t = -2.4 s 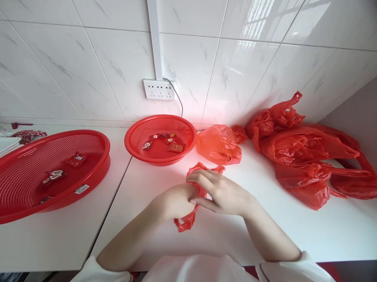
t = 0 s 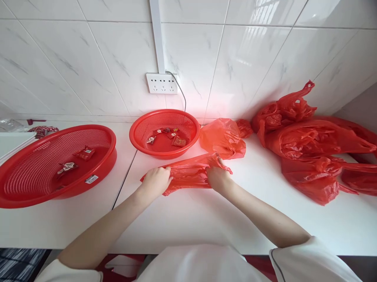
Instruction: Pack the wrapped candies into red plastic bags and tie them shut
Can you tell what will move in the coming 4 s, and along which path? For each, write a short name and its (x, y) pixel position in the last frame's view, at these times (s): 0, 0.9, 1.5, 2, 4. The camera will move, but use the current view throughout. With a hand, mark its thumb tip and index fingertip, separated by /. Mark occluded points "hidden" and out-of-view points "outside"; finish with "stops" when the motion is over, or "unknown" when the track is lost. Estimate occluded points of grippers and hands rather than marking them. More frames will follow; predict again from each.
red plastic bag: (187, 173) (187, 189) (183, 185) (182, 181) (178, 184)
red and gold snack packet: (179, 142) (179, 142) (179, 142) (179, 142) (189, 144)
bunch of small dark wrapped candies: (158, 136) (158, 136) (158, 136) (158, 136) (172, 151)
left hand: (171, 177)/(167, 175) (177, 187)/(175, 185) (166, 194)/(183, 176) (173, 170)/(176, 167) unknown

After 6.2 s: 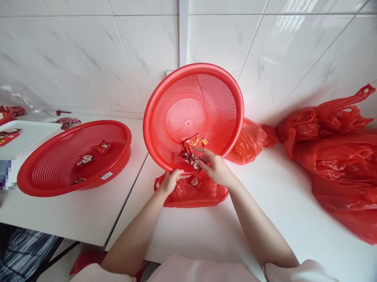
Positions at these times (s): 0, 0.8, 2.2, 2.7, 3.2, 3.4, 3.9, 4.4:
red plastic colander basket: hidden (202, 123) (191, 118) (212, 125) (200, 121) (196, 119) (185, 119) hidden
red and gold snack packet: (193, 143) (193, 143) (193, 143) (193, 143) (193, 143) (193, 143) (197, 152) (204, 156)
bunch of small dark wrapped candies: (190, 159) (191, 163) (190, 187) stops
small yellow and red candy: (204, 142) (204, 142) (207, 143) (219, 150) (217, 152) (212, 152) (201, 187) (201, 187)
right hand: (198, 161)/(193, 150) (190, 169)/(188, 156) (202, 159)/(198, 155) (222, 152)/(220, 146) (219, 155)/(215, 147) (217, 151)/(214, 148) (208, 158)/(206, 161) (202, 159)/(204, 154)

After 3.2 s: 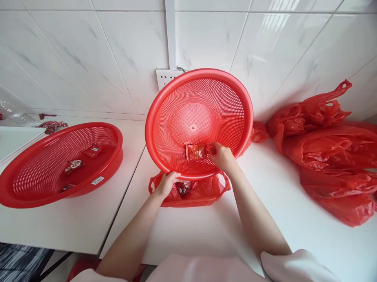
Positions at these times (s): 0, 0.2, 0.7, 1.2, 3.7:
red plastic colander basket: (192, 120) (188, 119) (177, 119) hidden (189, 115)
red and gold snack packet: (197, 152) (197, 152) (190, 152) (198, 155) (206, 158)
small yellow and red candy: (211, 150) (206, 151) (196, 186) stops
right hand: (212, 153)/(209, 146) (210, 149)/(207, 147) (202, 157)/(199, 160) (196, 158)/(198, 153) (206, 149)/(204, 155)

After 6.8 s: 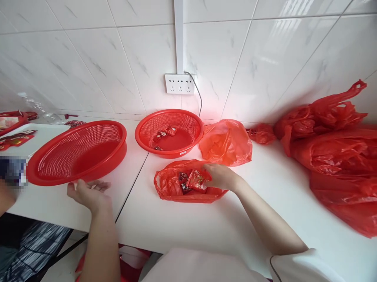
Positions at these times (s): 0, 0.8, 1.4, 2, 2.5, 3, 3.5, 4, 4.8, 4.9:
red and gold snack packet: (197, 181) (191, 166) (192, 167) (190, 166) (191, 166) (192, 171) (190, 176) stops
right hand: (206, 183)/(204, 175) (198, 163)/(198, 170) (195, 168)/(193, 181) (193, 176)/(192, 186) (197, 172)/(200, 183) (200, 163)/(197, 173) (194, 170)/(197, 174) (195, 172)/(197, 175) (194, 170)/(194, 172) (194, 169)/(195, 171)

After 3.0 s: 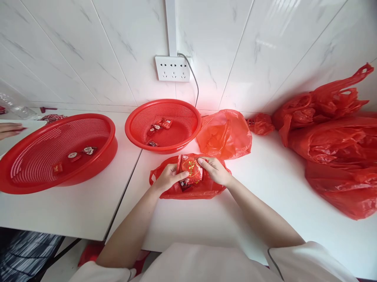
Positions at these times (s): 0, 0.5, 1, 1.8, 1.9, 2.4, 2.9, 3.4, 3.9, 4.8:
red plastic bag: (190, 185) (190, 185) (190, 185) (190, 185) (190, 185) (190, 185) (190, 185) (190, 185) (190, 179) (213, 190)
red and gold snack packet: (190, 168) (189, 174) (189, 175) (190, 175) (191, 176) (186, 162) (187, 162) (190, 168) (196, 182) hidden
left hand: (189, 171)/(189, 172) (188, 169)/(181, 175) (192, 172)/(186, 177) (189, 168)/(187, 173) (190, 169)/(187, 173) (188, 168)/(188, 165) (188, 167)/(188, 167) (193, 177)/(190, 176) (160, 166)/(154, 160) (145, 141)/(147, 122)
right hand: (199, 160)/(196, 171) (193, 168)/(196, 172) (194, 170)/(197, 173) (193, 168)/(193, 170) (193, 167)/(194, 169) (193, 165)/(189, 160) (192, 165)/(192, 167) (194, 165)/(192, 151) (210, 160)/(207, 154) (277, 129)/(274, 124)

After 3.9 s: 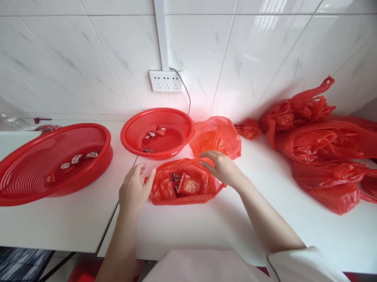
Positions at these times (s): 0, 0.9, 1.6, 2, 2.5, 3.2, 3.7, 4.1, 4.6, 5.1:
red plastic bag: (184, 183) (192, 181) (192, 191) (191, 182) (197, 190) (190, 186) (201, 182) (202, 187) (313, 191) (355, 202)
left hand: (155, 171)/(149, 166) (138, 145)/(140, 130) (197, 141)/(205, 153) (196, 149)/(204, 162) (195, 171)/(213, 167) (160, 158)/(158, 165) (154, 172)/(151, 178) (154, 168)/(165, 177) (162, 172)/(163, 175) (162, 172)/(164, 176)
right hand: (202, 163)/(199, 158) (249, 132)/(246, 129) (216, 155)/(213, 149) (211, 170)/(208, 164) (207, 153)/(204, 145) (229, 145)/(216, 148) (254, 143)/(242, 142) (205, 185)/(205, 165) (310, 189)/(294, 175) unknown

